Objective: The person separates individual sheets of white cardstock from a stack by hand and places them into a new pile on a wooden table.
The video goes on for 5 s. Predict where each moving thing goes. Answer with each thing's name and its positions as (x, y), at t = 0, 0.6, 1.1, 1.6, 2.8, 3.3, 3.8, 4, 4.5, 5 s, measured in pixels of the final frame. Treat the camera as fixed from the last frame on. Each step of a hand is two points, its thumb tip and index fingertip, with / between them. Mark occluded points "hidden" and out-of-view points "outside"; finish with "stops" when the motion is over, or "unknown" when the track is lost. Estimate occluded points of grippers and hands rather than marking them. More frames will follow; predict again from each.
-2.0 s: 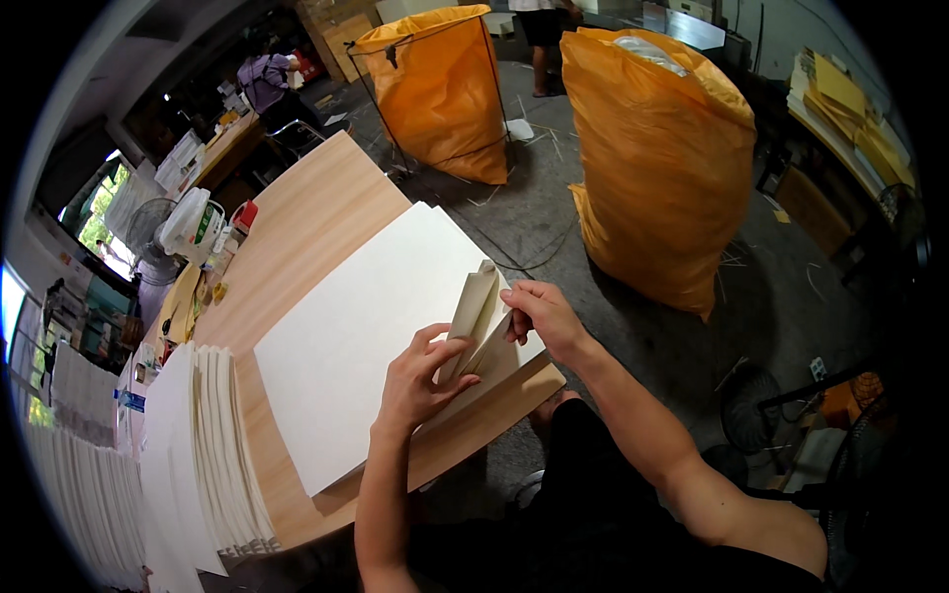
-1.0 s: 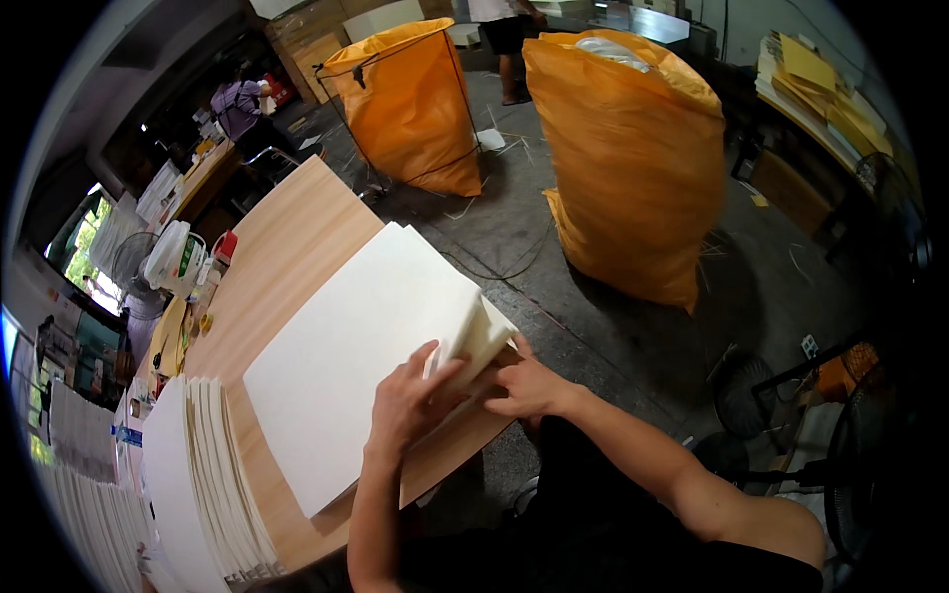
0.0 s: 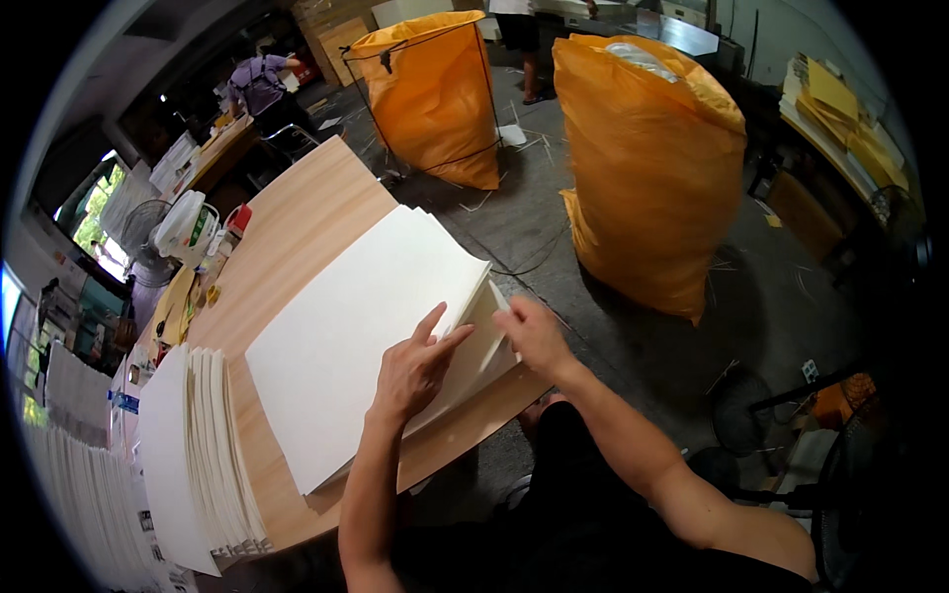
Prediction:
left hand: (443, 352)/(469, 325) (474, 380)/(465, 337) (459, 372)/(471, 336) (468, 374)/(464, 342) (464, 375)/(465, 337) (467, 373)/(470, 337) (480, 381)/(481, 330) (482, 370)/(459, 318) (462, 352)/(480, 309) (463, 358)/(472, 330)
right hand: (491, 310)/(513, 326) (490, 301)/(499, 321) (507, 294)/(512, 328) (489, 297)/(502, 323) (492, 300)/(504, 324) (493, 299)/(504, 323) (500, 390)/(487, 369) (499, 385)/(485, 364) (518, 324)/(535, 332) (493, 307)/(507, 328)

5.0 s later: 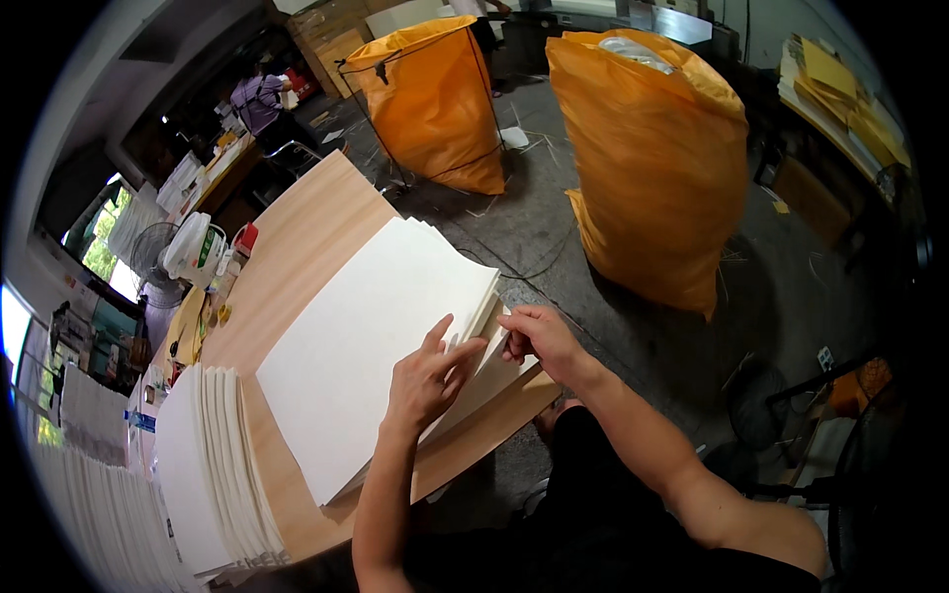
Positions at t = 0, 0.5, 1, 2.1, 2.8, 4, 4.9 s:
left hand: (473, 369)/(481, 341) (486, 388)/(482, 343) (469, 377)/(484, 348) (479, 383)/(489, 342) (483, 386)/(484, 347) (486, 386)/(488, 349) (391, 442)/(374, 415)
right hand: (500, 317)/(515, 337) (504, 319)/(515, 342) (502, 318)/(508, 338) (536, 302)/(526, 338) (507, 315)/(512, 339) (517, 317)/(522, 341) (515, 396)/(529, 374)

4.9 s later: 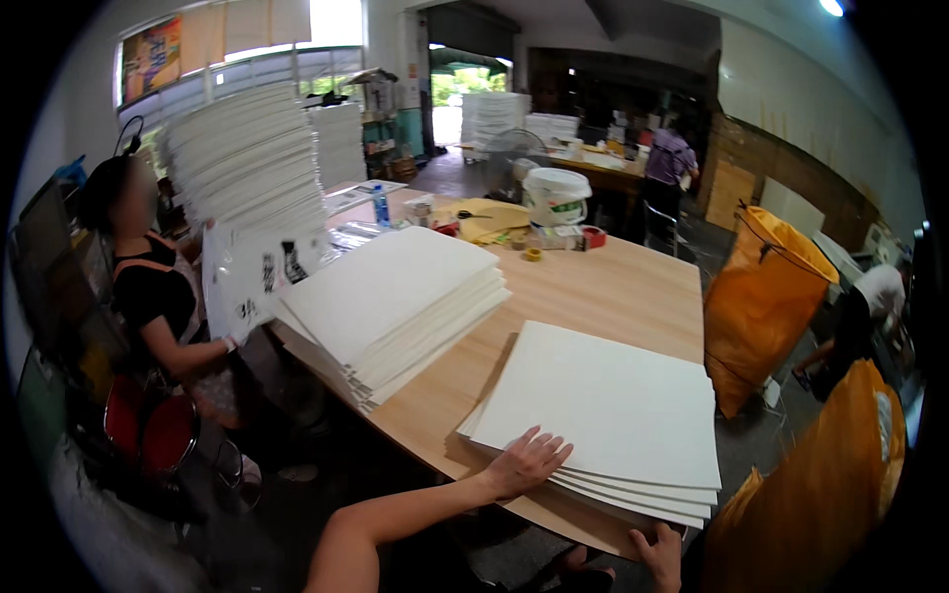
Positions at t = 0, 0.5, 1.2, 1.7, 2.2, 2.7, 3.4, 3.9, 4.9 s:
batch of white cardstock sheets: (601, 415) (600, 447) (598, 445) (595, 385) (401, 269) (379, 298) (376, 285) (385, 282) (385, 282)
left hand: (551, 466)/(572, 443) (580, 554)/(585, 533) (493, 467)/(505, 467) (485, 437)/(494, 405) (320, 322)/(319, 297) (318, 336)/(325, 332) (314, 325)/(326, 321) (453, 426)/(438, 408) (622, 505)/(629, 500)
right hand: (630, 535)/(646, 533) (624, 538)/(643, 521) (661, 529)/(643, 519) (671, 461)/(659, 454) (496, 282)/(492, 281) (439, 291)/(439, 297) (529, 487)/(529, 489) (688, 535)/(677, 531) (676, 531)/(665, 545)

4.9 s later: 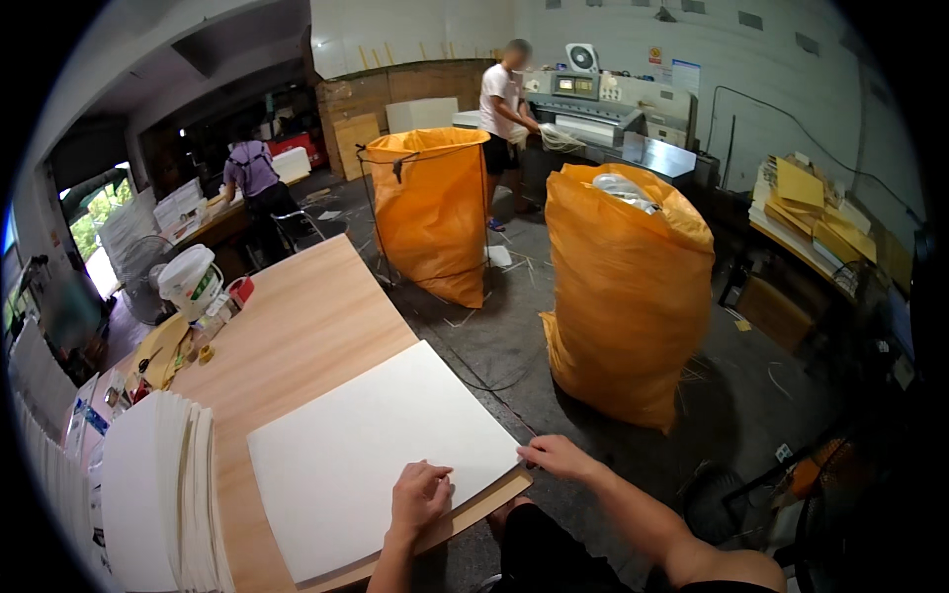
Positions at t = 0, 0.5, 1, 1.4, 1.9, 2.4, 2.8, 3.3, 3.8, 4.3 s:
batch of white cardstock sheets: (378, 452) (366, 459) (365, 462) (364, 460) (360, 463) (362, 463) (362, 462) (364, 463) (368, 456) (366, 455)
left hand: (449, 482)/(449, 474) (456, 493)/(441, 465) (453, 494)/(436, 463) (444, 487)/(428, 453) (455, 493)/(439, 462) (446, 485)/(440, 458) (438, 480)/(433, 454) (455, 489)/(444, 457) (466, 490)/(463, 454) (466, 477)/(450, 440)
right hand: (517, 447)/(527, 459) (469, 427)/(486, 440) (466, 411)/(476, 433) (456, 422)/(481, 437) (461, 413)/(473, 431) (460, 413)/(468, 431) (459, 421)/(472, 435) (485, 421)/(498, 435) (488, 500)/(481, 484) (527, 447)/(535, 446)

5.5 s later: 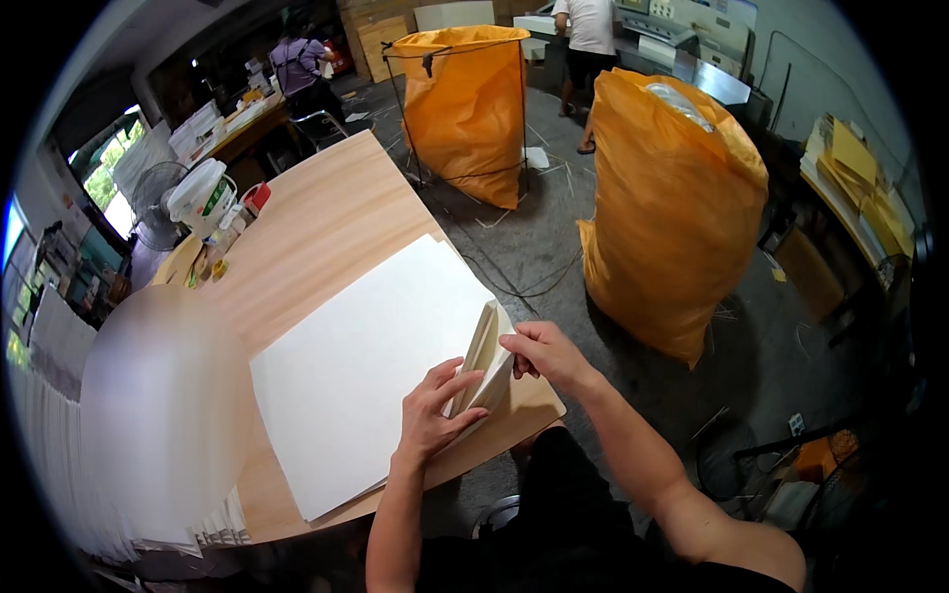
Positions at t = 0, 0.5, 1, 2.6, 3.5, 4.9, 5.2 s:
batch of white cardstock sheets: (374, 371) (389, 366) (387, 365) (387, 360) (400, 357) stops
left hand: (489, 411)/(480, 373) (465, 393)/(485, 362) (485, 414)/(480, 373) (481, 411)/(479, 364) (409, 441)/(414, 397) (457, 399)/(448, 370) (457, 395)/(444, 350)
right hand: (502, 336)/(510, 358) (516, 341)/(522, 363) (506, 336)/(512, 360) (507, 332)/(511, 355) (494, 423)/(497, 414) (531, 373)/(546, 376) (504, 364)/(523, 362)

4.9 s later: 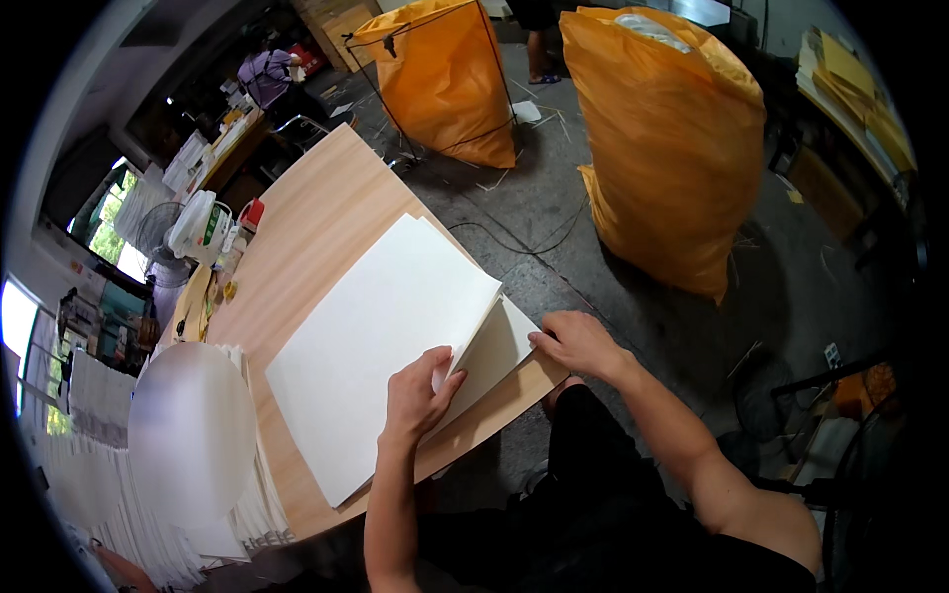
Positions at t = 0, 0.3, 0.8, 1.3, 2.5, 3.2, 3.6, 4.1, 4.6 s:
batch of white cardstock sheets: (378, 348) (377, 350) (385, 343) (343, 365) (335, 383) (151, 478) (183, 474) stops
left hand: (458, 374)/(445, 347) (457, 370)/(436, 328) (453, 370)/(438, 338) (447, 375)/(440, 356) (300, 434)/(318, 422) (230, 553)/(222, 541) (238, 551)/(236, 541) (316, 525)/(305, 521) (359, 482)/(333, 479)
right hand: (531, 337)/(550, 338) (497, 333)/(518, 327) (498, 326)/(519, 326) (468, 351)/(467, 330) (516, 312)/(506, 291) (203, 359)/(204, 361) (236, 376)/(246, 374) (530, 350)/(527, 312) (514, 380)/(516, 352)

